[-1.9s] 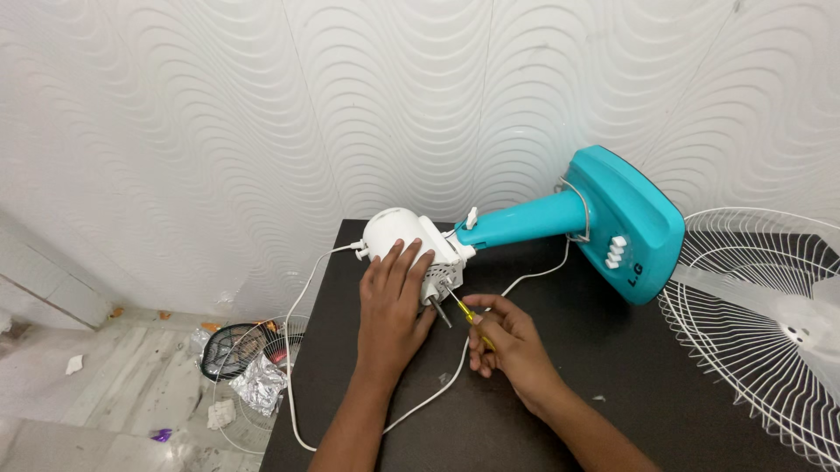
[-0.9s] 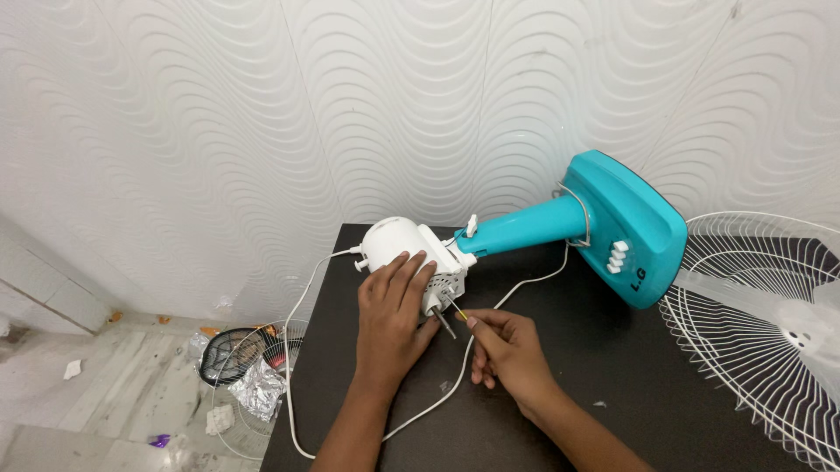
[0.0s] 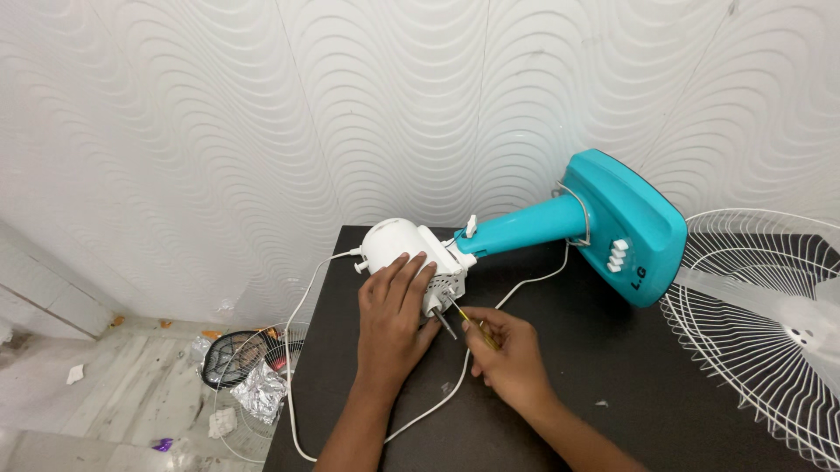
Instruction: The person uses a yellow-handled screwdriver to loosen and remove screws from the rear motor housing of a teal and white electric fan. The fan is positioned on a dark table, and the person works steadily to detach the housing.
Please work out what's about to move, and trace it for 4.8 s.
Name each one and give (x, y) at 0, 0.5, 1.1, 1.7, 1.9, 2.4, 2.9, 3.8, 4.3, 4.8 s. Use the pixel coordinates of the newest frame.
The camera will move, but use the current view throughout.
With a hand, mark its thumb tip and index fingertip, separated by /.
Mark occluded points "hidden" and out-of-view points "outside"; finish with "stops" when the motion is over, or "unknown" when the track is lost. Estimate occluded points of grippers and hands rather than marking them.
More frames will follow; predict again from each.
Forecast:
yellow-handled screwdriver: (472, 324) (476, 324) (477, 325) (477, 323) (478, 323) (482, 319) (459, 300) hidden hidden hidden
right hand: (466, 328)/(462, 316) (466, 317)/(466, 311) (469, 319)/(463, 314) (466, 323)/(463, 308) (468, 326)/(464, 305) (471, 324)/(470, 307) (446, 300)/(457, 292) (452, 307)/(447, 294) stops

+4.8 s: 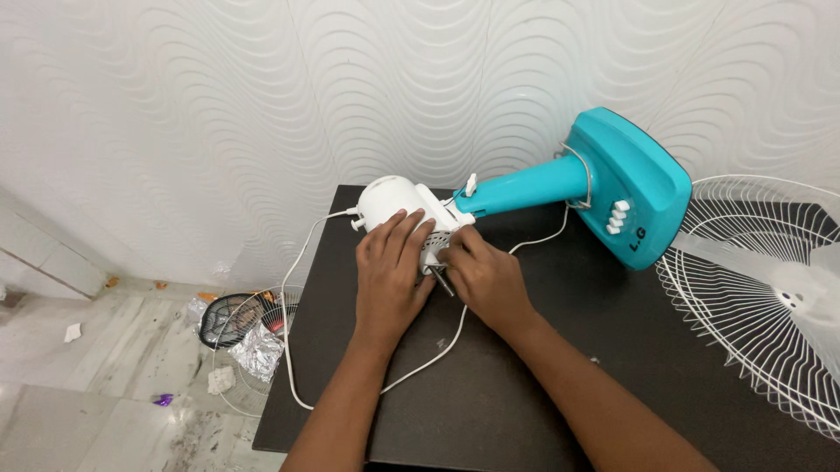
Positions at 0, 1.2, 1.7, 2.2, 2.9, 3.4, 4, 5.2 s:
yellow-handled screwdriver: hidden (471, 278) (471, 276) (468, 277) (476, 276) (476, 276) (475, 245) (454, 229)
right hand: (445, 267)/(443, 255) (480, 287)/(464, 272) (476, 277)/(465, 277) (471, 278)/(462, 278) (471, 283)/(467, 262) (470, 283)/(467, 264) (489, 245)/(471, 240) (461, 222)/(441, 213)

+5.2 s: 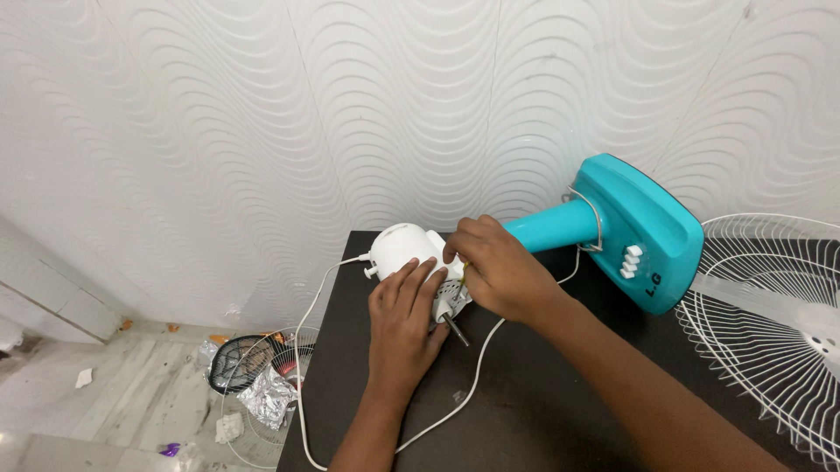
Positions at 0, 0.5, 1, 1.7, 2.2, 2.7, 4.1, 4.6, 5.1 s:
yellow-handled screwdriver: (465, 275) (469, 276) (469, 275) (467, 275) (467, 274) (463, 277) (479, 321) (491, 322) (481, 319)
right hand: (472, 268)/(451, 260) (485, 277)/(458, 270) (485, 273)/(462, 264) (481, 273)/(458, 266) (482, 273)/(457, 265) (471, 257)/(455, 255) (483, 325)/(472, 323) (484, 330)/(478, 312) (483, 326)/(478, 319)

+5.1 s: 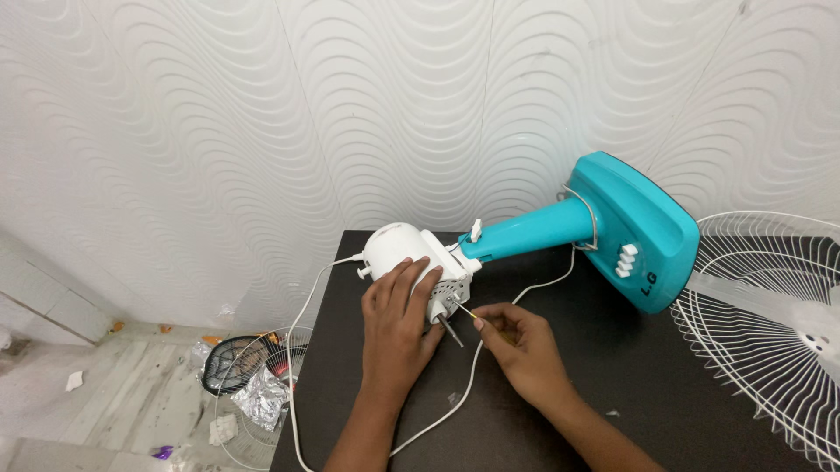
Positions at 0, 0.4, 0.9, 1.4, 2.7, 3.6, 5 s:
yellow-handled screwdriver: (476, 319) (485, 320) (484, 281) (477, 266) (464, 262) (478, 289) (568, 335)
small metal screw: hidden hidden hidden hidden (452, 300) (449, 304) (544, 338)
left hand: (441, 328)/(438, 272) (442, 326)/(437, 272) (440, 330)/(438, 273) (440, 327)/(438, 272) (442, 326)/(438, 273) (440, 326)/(438, 271) (543, 337)/(546, 327)
right hand: (478, 326)/(474, 319) (474, 324)/(479, 308) (484, 289)/(484, 267) (482, 264)/(480, 228) (464, 259)/(457, 222) (452, 309)/(460, 294) (546, 344)/(536, 341)

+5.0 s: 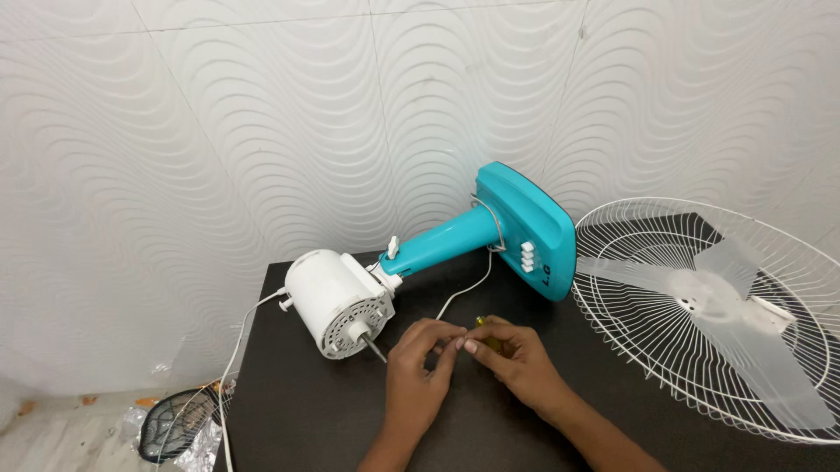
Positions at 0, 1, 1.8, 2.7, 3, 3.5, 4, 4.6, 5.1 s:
yellow-handled screwdriver: (487, 333) (491, 331) (692, 297) (683, 288) (587, 308) (434, 325) (430, 311) (408, 340) (407, 337)
small metal screw: (463, 340) (469, 336) (657, 303) hidden hidden hidden hidden hidden hidden
left hand: (460, 339)/(461, 329) (466, 342)/(466, 334) (478, 356)/(478, 337) (478, 357)/(477, 334) (438, 346)/(436, 326) (387, 365)/(352, 283) (383, 330)/(352, 278) (386, 340)/(361, 288) (385, 343)/(362, 288)
right hand: (468, 345)/(460, 342) (473, 341)/(464, 339) (652, 304)/(653, 303) (658, 288)/(645, 281) (586, 302)/(568, 263) (431, 302)/(422, 307) (426, 314)/(434, 313) (404, 342)/(395, 328) (406, 339)/(395, 326)

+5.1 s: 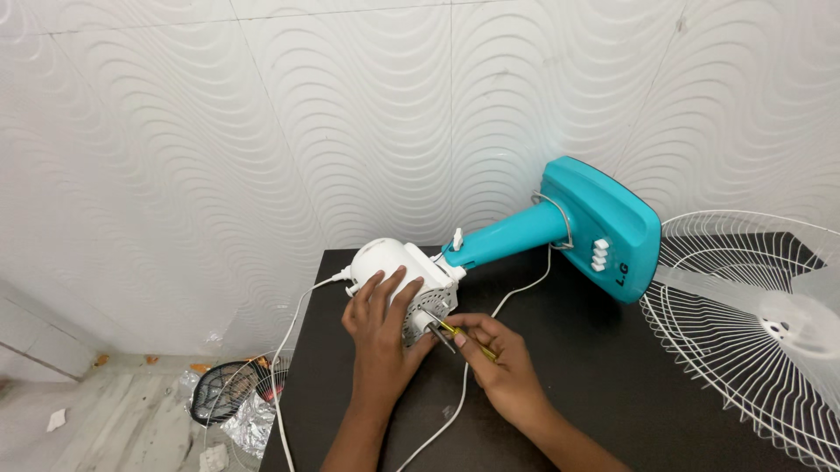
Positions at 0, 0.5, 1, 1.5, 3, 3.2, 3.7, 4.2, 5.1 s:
left hand: (437, 340)/(419, 283) (438, 340)/(418, 283) (438, 341)/(419, 283) (439, 339)/(419, 283) (440, 326)/(444, 345) (437, 333)/(449, 335) (453, 328)/(455, 339) (453, 328)/(459, 347) (448, 328)/(461, 348)
right hand: (459, 337)/(447, 324) (456, 340)/(446, 323) (454, 345)/(447, 323) (451, 339)/(449, 324) (450, 353)/(454, 320) (465, 353)/(461, 355) (463, 364)/(472, 351) (474, 364)/(470, 341) (470, 365)/(472, 348)

